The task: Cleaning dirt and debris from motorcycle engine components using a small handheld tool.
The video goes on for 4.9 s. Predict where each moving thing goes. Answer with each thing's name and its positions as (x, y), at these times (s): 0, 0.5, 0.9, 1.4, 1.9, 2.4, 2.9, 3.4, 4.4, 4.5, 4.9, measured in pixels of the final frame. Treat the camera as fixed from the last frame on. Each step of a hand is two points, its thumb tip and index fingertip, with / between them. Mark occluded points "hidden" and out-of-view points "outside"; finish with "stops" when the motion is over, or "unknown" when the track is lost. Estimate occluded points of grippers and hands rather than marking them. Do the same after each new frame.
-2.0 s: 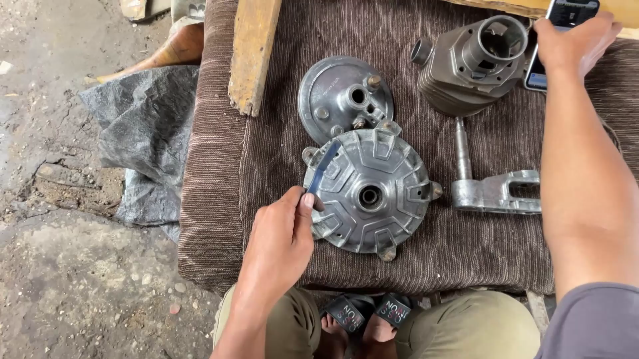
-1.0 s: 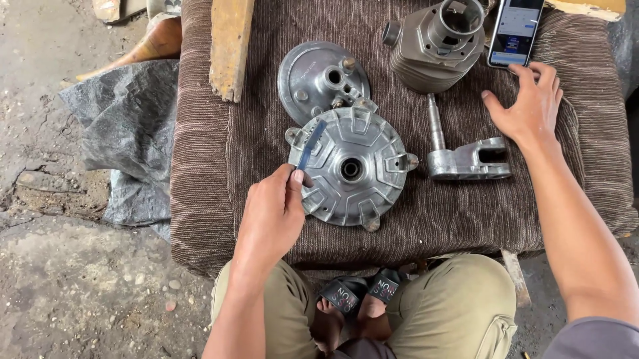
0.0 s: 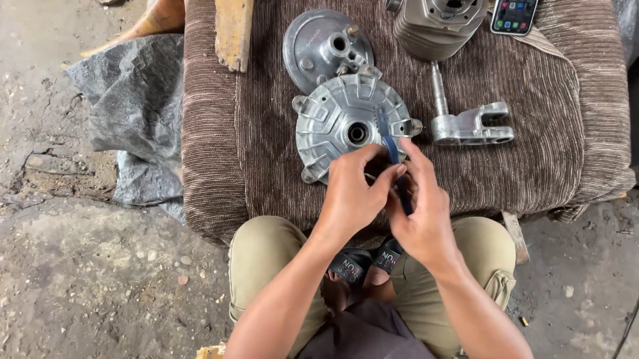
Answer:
small blue cleaning brush: (393, 155) (401, 138) (399, 182) (403, 194) (423, 198) (434, 170) (445, 181) (395, 157) (390, 139) (389, 117) (408, 166)
left hand: (398, 165)/(396, 158) (350, 157)/(337, 146) (333, 127)/(324, 120) (349, 96)/(334, 100) (356, 123)/(347, 119) (355, 139)/(344, 126) (355, 133)/(337, 130) (351, 126)/(331, 128) (345, 120)/(329, 125) stops
right hand: (389, 193)/(407, 138) (406, 155)/(398, 131) (407, 206)/(399, 183) (409, 216)/(409, 191) (424, 212)/(418, 192) (437, 182)/(426, 166) (448, 193)/(441, 171) (399, 173)/(398, 151) (395, 155)/(392, 129) (395, 137)/(390, 111) (407, 180)/(406, 157)

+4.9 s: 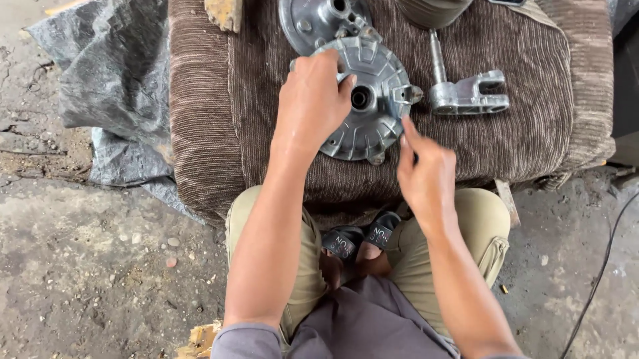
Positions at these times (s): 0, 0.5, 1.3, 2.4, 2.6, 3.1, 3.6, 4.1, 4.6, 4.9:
small blue cleaning brush: (407, 128) (403, 128) (371, 156) (339, 175) (334, 175) (332, 172) (417, 86) (310, 53) (308, 87) (306, 102)
left hand: (349, 79)/(333, 85) (348, 79)/(332, 86) (341, 77)/(328, 84) (346, 77)/(329, 78) (345, 74)/(328, 80) (346, 74)/(328, 78) (416, 107)/(403, 125) (309, 58)/(314, 67) (307, 89)/(298, 112) (303, 107)/(301, 131)
right hand: (407, 142)/(405, 118) (408, 145)/(406, 119) (376, 172)/(373, 146) (348, 189)/(341, 166) (345, 194)/(337, 169) (342, 191)/(333, 166) (410, 117)/(429, 87) (470, 76)/(503, 33) (479, 82)/(487, 59) (468, 84)/(477, 62)

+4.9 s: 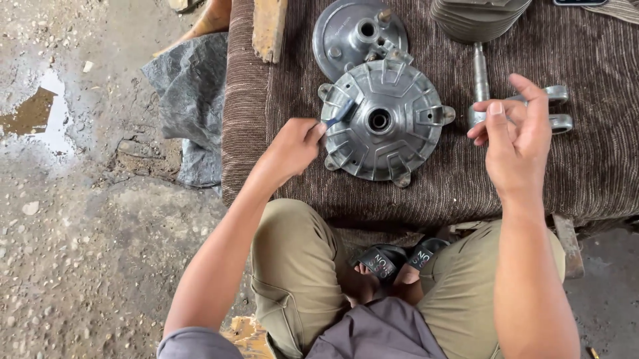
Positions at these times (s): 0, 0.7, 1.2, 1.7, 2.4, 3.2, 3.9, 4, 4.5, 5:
small blue cleaning brush: (326, 123) (354, 106) (342, 131) (350, 111) (346, 76) (352, 99) (410, 93) (436, 73) (500, 69) (551, 30)
left hand: (323, 127)/(320, 150) (353, 108)/(353, 131) (338, 133)/(338, 157) (343, 115)/(353, 118) (348, 88)/(341, 98) (352, 98)/(339, 114) (403, 98)/(407, 118) (432, 84)/(443, 91) (509, 85)/(510, 78) (477, 94)/(471, 82)
right hand: (494, 105)/(508, 80) (486, 105)/(501, 84) (477, 108)/(491, 87) (484, 107)/(497, 88) (482, 109)/(494, 88) (485, 108)/(496, 85) (483, 110)/(480, 96) (482, 111)/(479, 98) (505, 105)/(496, 92) (587, 17)/(563, 14)

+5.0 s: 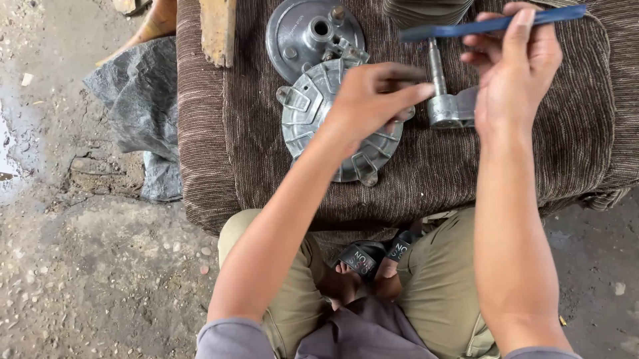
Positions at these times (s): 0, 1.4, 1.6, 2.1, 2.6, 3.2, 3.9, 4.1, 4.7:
small blue cleaning brush: (494, 24) (421, 135) (404, 173) (369, 136) (369, 131) (372, 153) (360, 194) (334, 163) (361, 158)
left hand: (430, 92)/(425, 79) (287, 64)/(286, 59) (285, 63)/(285, 66) (294, 70)/(289, 83) (299, 70)/(301, 75) (294, 71)/(299, 75) (292, 107)/(276, 93) (287, 103)/(274, 100) (294, 98)/(280, 99)
right hand: (526, 11)/(504, 8) (429, 139)/(432, 132) (408, 181)/(416, 174) (374, 151)/(371, 127) (372, 143)/(371, 122) (379, 174)/(381, 148) (366, 206)/(364, 184) (340, 178)/(337, 156) (372, 170)/(359, 154)

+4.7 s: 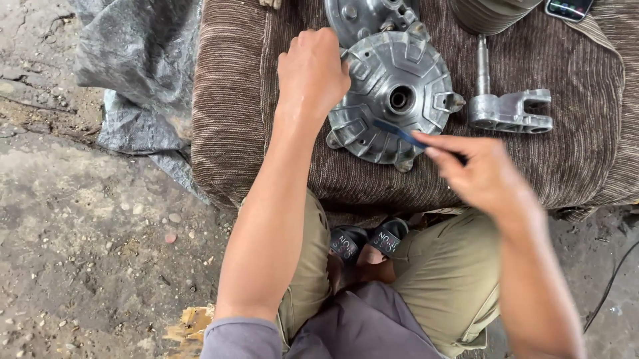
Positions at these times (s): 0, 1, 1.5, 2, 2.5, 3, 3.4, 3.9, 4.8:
small blue cleaning brush: (417, 143) (467, 128) (431, 139) (432, 114) (438, 105) (440, 99) (444, 87) (402, 95) (375, 72)
left hand: (344, 64)/(329, 62) (337, 59)/(321, 61) (338, 63)/(322, 64) (341, 63)/(324, 67) (345, 64)/(327, 64) (349, 69)/(333, 65) (343, 64)/(329, 60) (325, 73)/(325, 66) (321, 66)/(324, 59)
right hand: (429, 157)/(414, 137) (488, 141)/(471, 122) (436, 151)/(419, 166) (437, 127)/(436, 105) (446, 117)/(440, 98) (444, 104)/(434, 88) (457, 95)/(442, 83) (421, 97)/(397, 91) (384, 73)/(375, 66)

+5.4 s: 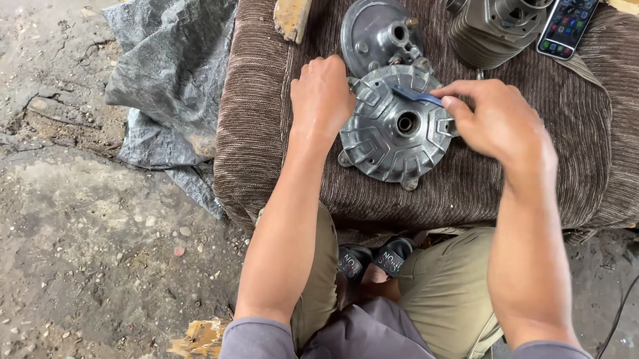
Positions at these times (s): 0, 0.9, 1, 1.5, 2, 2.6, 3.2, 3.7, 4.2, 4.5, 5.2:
small blue cleaning brush: (434, 100) (428, 106) (451, 117) (436, 164) (441, 149) (446, 139) (441, 169) (428, 185) (425, 189) (417, 182) (409, 199)
left hand: (339, 94)/(337, 88) (342, 99)/(339, 97) (333, 96)/(335, 97) (331, 98)/(336, 97) (332, 99)/(336, 96) (330, 97)/(336, 97) (342, 108)/(342, 99) stops
right hand: (446, 102)/(434, 98) (432, 113)/(422, 101) (460, 123)/(450, 111) (444, 175)/(437, 158) (447, 160)/(457, 127) (447, 156)/(453, 127) (444, 183)/(448, 156) (433, 199)/(434, 171) (428, 204)/(433, 176) (420, 198)/(424, 169) (414, 213)/(415, 188)

